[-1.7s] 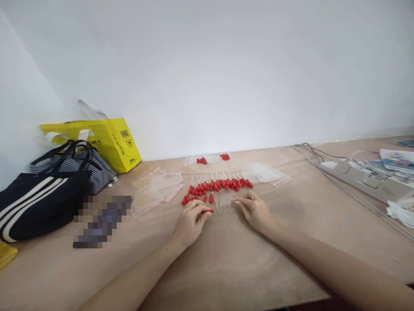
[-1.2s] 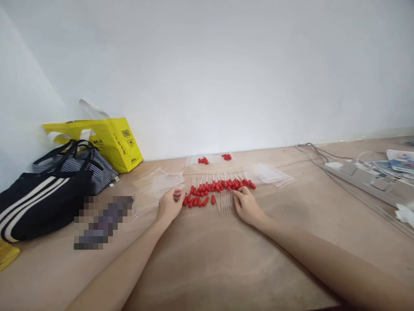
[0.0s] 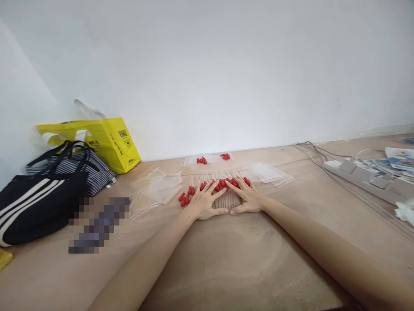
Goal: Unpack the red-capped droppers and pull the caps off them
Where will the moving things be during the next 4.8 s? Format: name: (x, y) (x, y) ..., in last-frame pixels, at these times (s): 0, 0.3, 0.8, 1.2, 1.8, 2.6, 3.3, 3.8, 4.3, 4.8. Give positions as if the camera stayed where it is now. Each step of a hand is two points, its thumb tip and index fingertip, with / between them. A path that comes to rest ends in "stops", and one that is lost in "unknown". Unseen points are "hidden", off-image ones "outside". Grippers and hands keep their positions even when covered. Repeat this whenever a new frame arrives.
red dropper cap: hidden hidden (229, 182) (224, 182) (236, 208) (217, 219) (214, 217) (221, 213) stops
clear dropper tube: hidden hidden hidden hidden (230, 198) (218, 204) (223, 215) stops
left hand: (227, 212)/(228, 189) (227, 207)/(227, 187) (220, 213)/(215, 199) (229, 220)/(221, 201) (220, 206)/(216, 205) (215, 223)/(213, 229) (216, 216)/(214, 219) (220, 215)/(224, 212) (218, 216)/(225, 215) (215, 215)/(221, 218)
right hand: (231, 214)/(227, 182) (232, 210)/(227, 181) (223, 184)/(224, 180) (223, 180)/(222, 182) (238, 212)/(237, 210) (230, 215)/(223, 209) (228, 220)/(225, 215) (226, 215)/(222, 215) (228, 216)/(226, 218) (229, 215)/(226, 217)

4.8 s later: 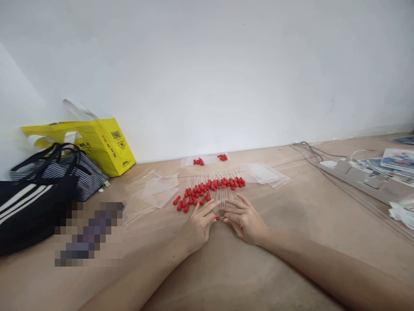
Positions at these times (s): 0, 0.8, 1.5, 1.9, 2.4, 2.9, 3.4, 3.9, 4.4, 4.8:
red dropper cap: (217, 219) (199, 207) (208, 209) (240, 198) (245, 196) (248, 194) (247, 193) stops
clear dropper tube: (223, 219) (216, 201) hidden hidden hidden hidden hidden hidden hidden hidden
clear dropper tube: hidden hidden hidden hidden hidden hidden (224, 213) (221, 220) (221, 222) (222, 224)
left hand: (212, 219)/(218, 222) (200, 208)/(202, 206) (209, 213)/(206, 211) (213, 204)/(210, 202) (226, 187)/(228, 183) (222, 183)/(224, 183) (206, 226)/(215, 225) (213, 223)/(216, 223) (216, 224)/(222, 218) (213, 227)/(219, 225)
right hand: (226, 219)/(223, 221) (225, 197)/(218, 198) (217, 211)/(213, 203) (242, 203)/(237, 200) (246, 196)/(246, 193) (251, 196)/(246, 194) (240, 200)/(238, 194) (223, 223)/(218, 218) (224, 221)/(219, 223) (226, 223)/(222, 225)

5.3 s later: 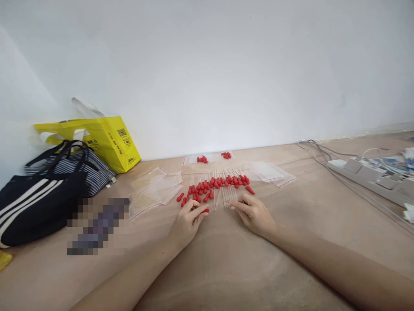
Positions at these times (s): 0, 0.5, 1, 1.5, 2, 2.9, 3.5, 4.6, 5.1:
red dropper cap: (205, 211) (190, 198) (179, 196) hidden hidden hidden hidden hidden hidden
clear dropper tube: (228, 205) (221, 194) hidden hidden hidden hidden hidden hidden hidden
red dropper cap: hidden hidden hidden hidden (209, 209) (220, 214) (222, 217) (220, 220) (184, 196)
clear dropper tube: hidden hidden hidden hidden (218, 198) (225, 214) (227, 217) (225, 219) (239, 192)
left hand: (206, 213)/(210, 207) (193, 199)/(191, 198) (187, 196)/(183, 197) (190, 190)/(187, 194) (202, 213)/(203, 213) (218, 214)/(224, 211) (218, 219)/(225, 220) (216, 222)/(221, 228) (194, 193)/(192, 187)
right hand: (236, 208)/(228, 204) (227, 200)/(220, 200) (219, 203)/(218, 200) (234, 211)/(231, 209) (239, 212)/(233, 203) (226, 217)/(220, 213) (230, 217)/(224, 219) (230, 218)/(225, 220) (242, 196)/(238, 192)

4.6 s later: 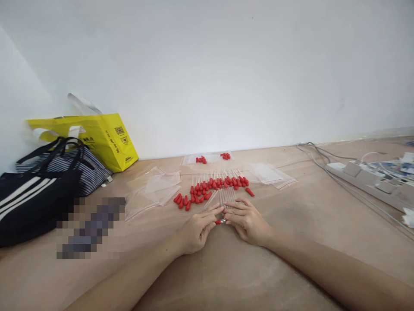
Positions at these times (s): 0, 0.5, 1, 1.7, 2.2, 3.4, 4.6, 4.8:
red dropper cap: (218, 222) (182, 197) hidden hidden hidden hidden hidden hidden
clear dropper tube: (224, 221) (238, 194) (237, 197) hidden hidden hidden hidden hidden
red dropper cap: hidden hidden hidden (195, 184) (216, 224) (220, 218) (182, 186) (179, 182)
clear dropper tube: hidden hidden hidden (199, 174) (224, 222) (225, 218) (225, 196) (219, 199)
left hand: (214, 225)/(219, 230) (193, 194)/(191, 188) (191, 188)/(184, 190) (195, 184)/(191, 190) (214, 225)/(212, 224) (217, 219)/(220, 221) (182, 189)/(185, 184) (179, 185)/(177, 181)
right hand: (228, 221)/(224, 223) (241, 198)/(237, 194) (247, 200)/(239, 193) (236, 198)/(235, 194) (226, 225)/(223, 219) (230, 216)/(224, 218) (234, 203)/(223, 198) (225, 204)/(218, 205)

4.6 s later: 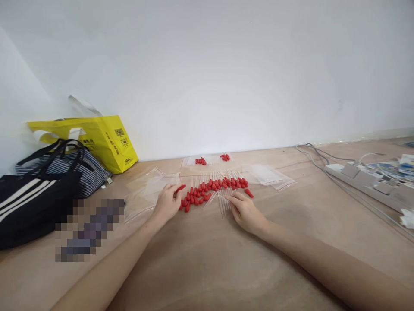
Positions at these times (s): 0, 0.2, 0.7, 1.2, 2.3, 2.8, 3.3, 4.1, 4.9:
red dropper cap: hidden hidden hidden (242, 185) (243, 185) (235, 191) (224, 204) (211, 220) (216, 218)
clear dropper tube: hidden hidden hidden hidden hidden (229, 182) (215, 192) (222, 216) (223, 218)
left hand: (181, 190)/(184, 185) (178, 186)/(177, 182) (202, 211)/(202, 213) (215, 219)/(214, 217) (224, 216)/(225, 205) (231, 228)/(225, 201) (223, 206)/(222, 211) (216, 220)/(213, 220) (212, 219)/(218, 220)
right hand: (233, 204)/(222, 200) (225, 206)/(218, 206) (212, 209)/(216, 209) (237, 185)/(239, 184) (241, 184)/(242, 188) (239, 195)/(240, 199) (229, 210)/(230, 213) (229, 217)/(224, 210) (227, 216)/(225, 218)

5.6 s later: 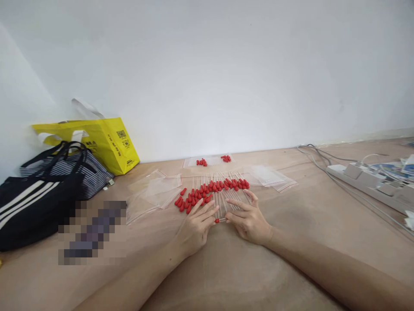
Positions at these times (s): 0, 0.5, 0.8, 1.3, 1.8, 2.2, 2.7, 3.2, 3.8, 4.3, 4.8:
red dropper cap: (217, 221) (200, 205) (175, 201) hidden hidden hidden hidden hidden hidden hidden hidden
clear dropper tube: (223, 220) (239, 192) (238, 193) hidden hidden hidden hidden hidden hidden hidden hidden
red dropper cap: hidden hidden hidden hidden hidden (210, 217) (217, 220) (218, 220) (218, 223) (200, 205) (179, 196)
clear dropper tube: hidden hidden hidden hidden hidden (223, 213) (224, 220) (224, 220) (224, 223) (242, 192) (239, 193)
left hand: (210, 222)/(219, 223) (198, 209)/(203, 204) (179, 202)/(180, 194) (188, 194)/(184, 195) (193, 185)/(188, 188) (210, 217)/(210, 218) (218, 225)/(223, 215) (216, 222)/(224, 216) (213, 224)/(222, 223) (200, 209)/(203, 202) (188, 194)/(182, 196)
right hand: (230, 217)/(227, 221) (246, 201)/(237, 194) (247, 200)/(238, 195) (240, 200)/(237, 198) (249, 196)/(246, 195) (235, 216)/(231, 203) (229, 221)/(222, 217) (229, 220)/(222, 220) (231, 222)/(225, 225) (248, 200)/(239, 194) (246, 200)/(241, 203)

